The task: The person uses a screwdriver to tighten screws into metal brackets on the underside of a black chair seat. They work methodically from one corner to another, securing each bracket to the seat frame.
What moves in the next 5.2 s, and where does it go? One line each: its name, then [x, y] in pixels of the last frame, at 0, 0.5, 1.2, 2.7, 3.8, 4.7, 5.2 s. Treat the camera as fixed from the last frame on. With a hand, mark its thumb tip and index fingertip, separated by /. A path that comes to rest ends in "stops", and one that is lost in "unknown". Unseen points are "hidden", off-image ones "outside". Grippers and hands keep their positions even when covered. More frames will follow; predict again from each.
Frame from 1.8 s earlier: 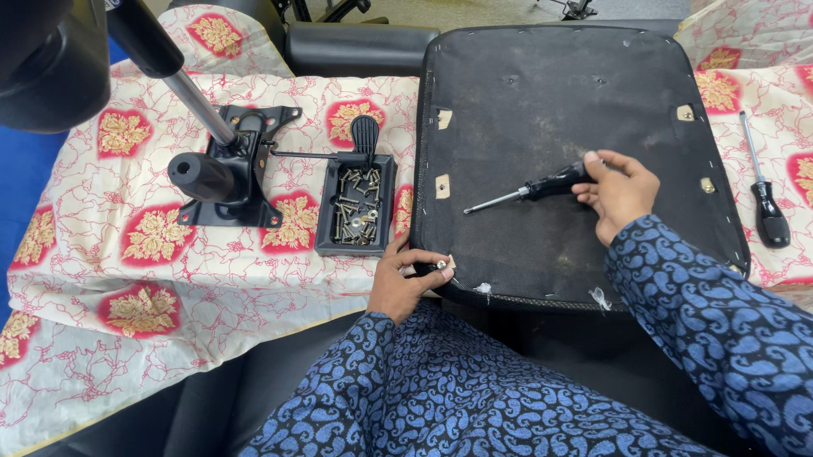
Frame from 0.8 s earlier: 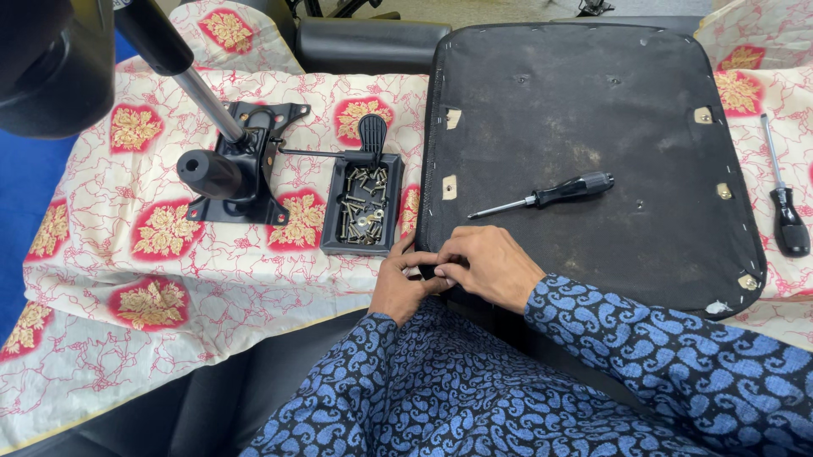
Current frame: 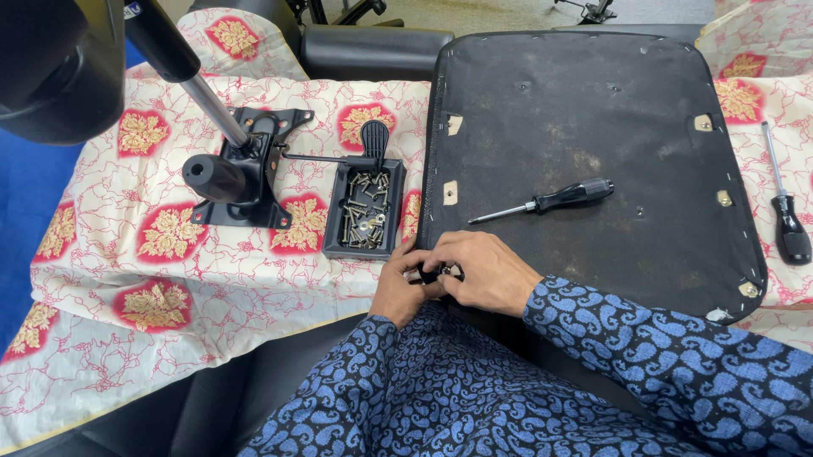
right hand: [447, 280]/[432, 267] [442, 284]/[426, 268] [445, 282]/[410, 266] [440, 278]/[427, 261] stops

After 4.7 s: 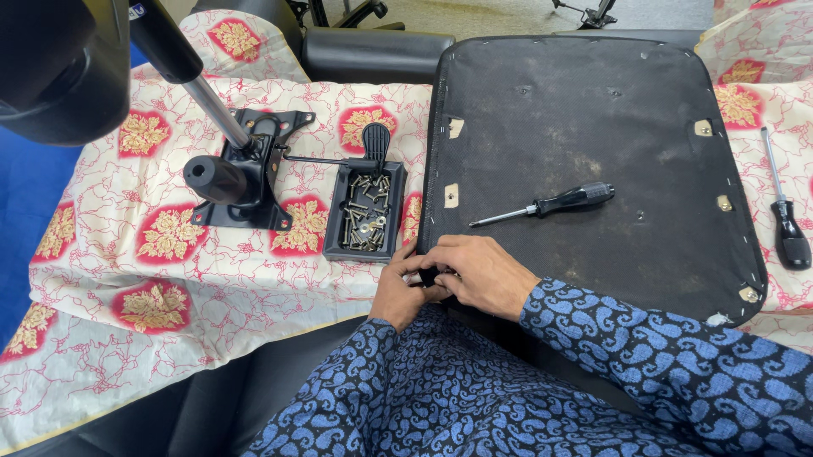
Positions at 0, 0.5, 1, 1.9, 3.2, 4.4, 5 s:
right hand: [440, 283]/[426, 265] [443, 280]/[423, 266] [444, 281]/[421, 272] [441, 283]/[427, 266] [448, 280]/[414, 270] [446, 282]/[411, 267] [445, 285]/[408, 267]

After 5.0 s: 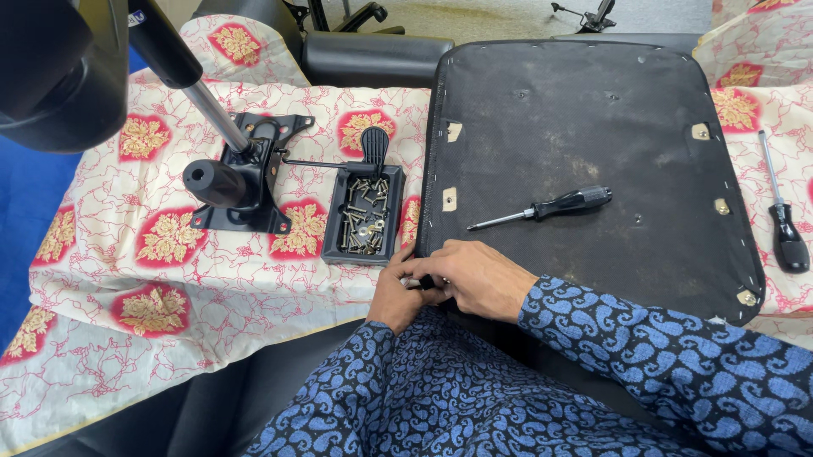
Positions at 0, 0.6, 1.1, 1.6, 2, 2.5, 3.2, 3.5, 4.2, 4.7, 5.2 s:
black-handled Phillips screwdriver: [547, 208] [547, 208] [547, 208] [547, 208] [547, 208] [547, 208] [547, 208] [547, 208] [541, 212] [560, 201] [580, 212]
small metal screw: hidden hidden hidden hidden hidden hidden [415, 216] [377, 213] hidden hidden hidden
left hand: [443, 298]/[436, 271] [444, 298]/[436, 271] [446, 298]/[437, 269] [446, 298]/[438, 274] [447, 295]/[437, 266] [448, 296]/[435, 267] [448, 293]/[443, 265] [450, 292]/[445, 266] [452, 281]/[446, 264] [457, 276]/[449, 267] [458, 288]/[444, 278]
right hand: [444, 290]/[406, 271] [443, 287]/[406, 273] [444, 287]/[412, 273] [448, 286]/[409, 276] [442, 282]/[415, 266] [450, 287]/[406, 271] [420, 222]/[405, 205] [378, 231]/[366, 210] [546, 197]/[547, 165] [578, 210]/[591, 189] [596, 228]/[615, 205]

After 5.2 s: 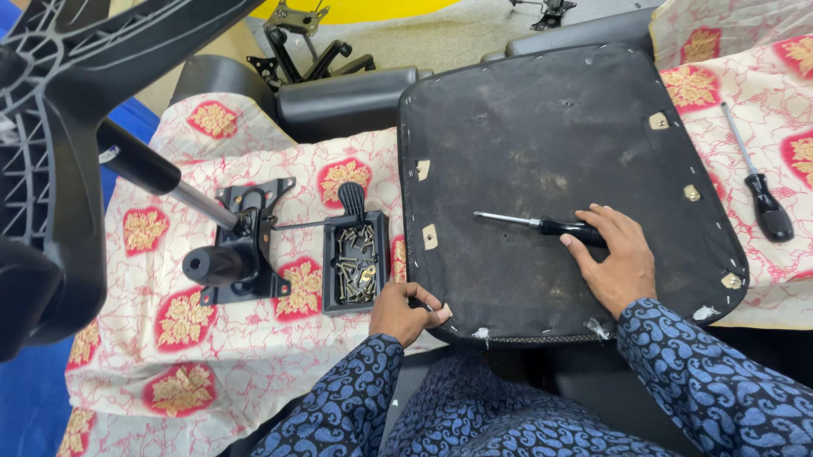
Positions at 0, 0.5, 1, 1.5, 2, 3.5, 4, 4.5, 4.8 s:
black-handled Phillips screwdriver: [549, 227] [549, 234] [561, 235] [565, 240] [608, 202] [714, 50] [718, 41] [710, 38] [723, 29]
left hand: [445, 318]/[431, 309] [437, 312]/[425, 305] [436, 306]/[427, 299] [434, 310]/[430, 307] [466, 265]/[447, 239] [639, 181]/[633, 106] [640, 179]/[634, 106] [643, 177]/[639, 104] [650, 173]/[647, 99]
right hand: [567, 240]/[582, 215] [569, 248]/[580, 224] [583, 260]/[590, 227] [584, 266]/[591, 234] [624, 212]/[634, 186] [713, 47]/[757, 4] [728, 18]/outside [731, 16]/outside [752, 0]/outside

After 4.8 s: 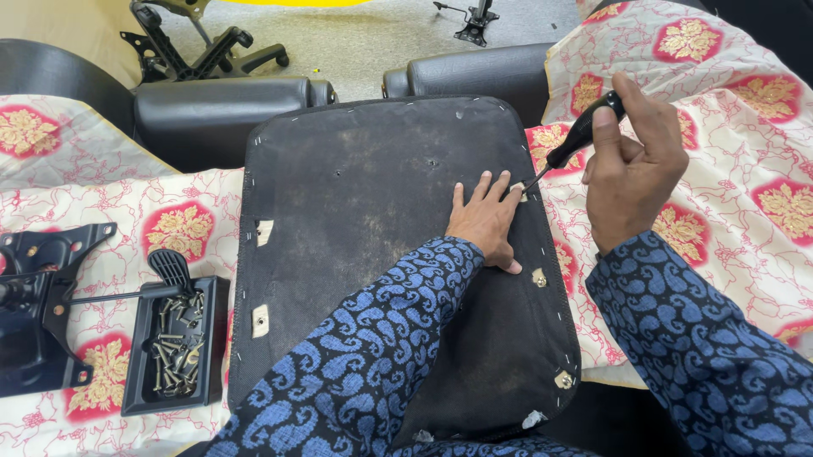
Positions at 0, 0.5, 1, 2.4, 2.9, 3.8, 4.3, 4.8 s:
right hand: [600, 117]/[613, 83] [602, 111]/[603, 81] [614, 112]/[617, 85] [613, 103]/[609, 80] [608, 105]/[604, 80] [607, 101]/[616, 83] [608, 102]/[615, 81] [603, 106]/[610, 87]

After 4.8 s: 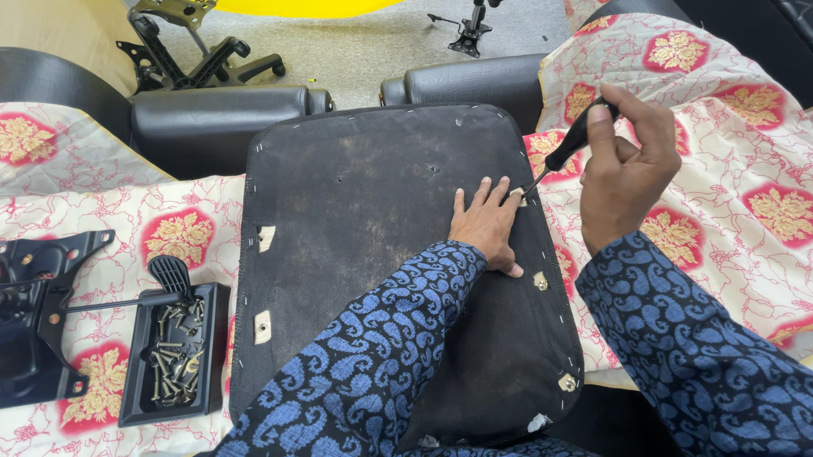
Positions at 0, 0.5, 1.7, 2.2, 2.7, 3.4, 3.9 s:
right hand: [596, 114]/[603, 96] [605, 112]/[609, 90] [610, 91]/[613, 82] [596, 103]/[604, 92] [589, 96]/[592, 85] [613, 99]/[608, 78] [605, 115]/[588, 90]

